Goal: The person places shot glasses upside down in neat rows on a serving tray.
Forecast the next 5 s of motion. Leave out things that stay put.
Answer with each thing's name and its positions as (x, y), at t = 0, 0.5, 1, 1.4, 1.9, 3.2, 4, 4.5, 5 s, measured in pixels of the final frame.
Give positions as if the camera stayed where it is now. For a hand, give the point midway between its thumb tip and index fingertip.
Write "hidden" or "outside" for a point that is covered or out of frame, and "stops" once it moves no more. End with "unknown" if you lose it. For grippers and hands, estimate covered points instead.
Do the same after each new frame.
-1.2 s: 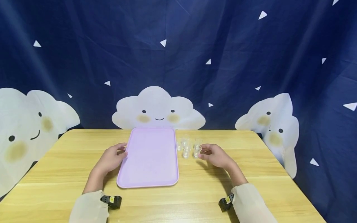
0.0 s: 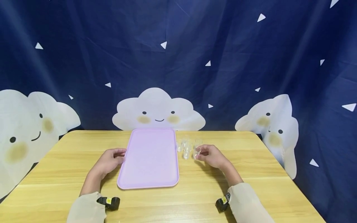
clear shot glass: (196, 153) (197, 153) (197, 146) (189, 140) (169, 136) (145, 141) (143, 141) (141, 141) (140, 144)
right hand: (195, 155) (195, 155) (195, 149) (188, 144) (166, 140) (139, 143) (137, 143) (137, 144) (136, 147)

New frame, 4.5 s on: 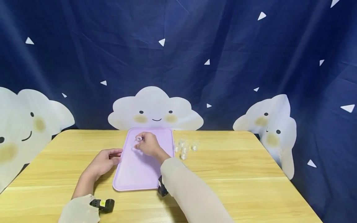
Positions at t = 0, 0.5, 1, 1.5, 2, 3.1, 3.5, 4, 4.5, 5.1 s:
right hand: (134, 144) (133, 147) (132, 147) (132, 148) (136, 143) (170, 127) (182, 128) (193, 134) (195, 141) (195, 145)

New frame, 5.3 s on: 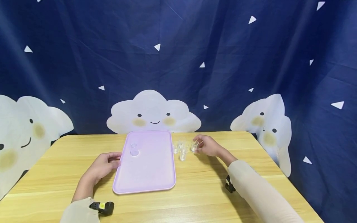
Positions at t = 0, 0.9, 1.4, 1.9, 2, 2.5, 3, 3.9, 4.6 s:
clear shot glass: (194, 147) (194, 146) (196, 145) (196, 138) (195, 137) (189, 133) (177, 134) (161, 136) (155, 138)
right hand: (193, 147) (193, 148) (195, 146) (194, 140) (193, 139) (187, 135) (175, 136) (158, 138) (151, 139)

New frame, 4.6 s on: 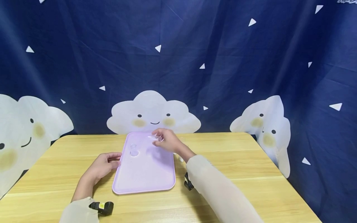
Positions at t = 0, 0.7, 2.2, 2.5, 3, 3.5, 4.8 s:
clear shot glass: (155, 138) (153, 140) (149, 147) stops
right hand: (151, 140) (147, 142) (146, 149) (146, 149) (148, 145) (156, 135) (186, 137)

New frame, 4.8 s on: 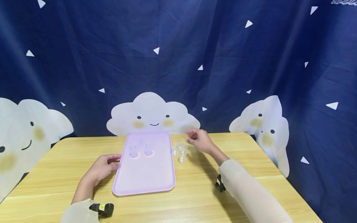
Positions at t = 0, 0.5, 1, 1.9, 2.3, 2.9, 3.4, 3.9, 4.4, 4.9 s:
clear shot glass: (184, 151) (184, 151) (184, 150) (186, 149) (190, 146) (189, 138) (183, 134) (176, 133) (173, 133) (172, 134)
right hand: (185, 138) (187, 148) (185, 151) (187, 151) (190, 147) (188, 140) (184, 137) (176, 135) (170, 135) (166, 137)

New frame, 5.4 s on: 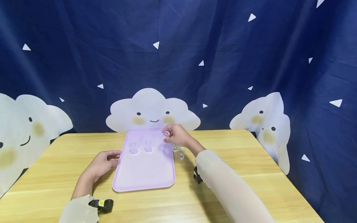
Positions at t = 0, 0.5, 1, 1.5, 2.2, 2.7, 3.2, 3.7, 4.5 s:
clear shot glass: (167, 134) (163, 139) (161, 142) stops
right hand: (162, 137) (160, 140) (158, 143) (160, 144) (164, 140) (172, 137) (180, 137) (180, 138) (181, 142)

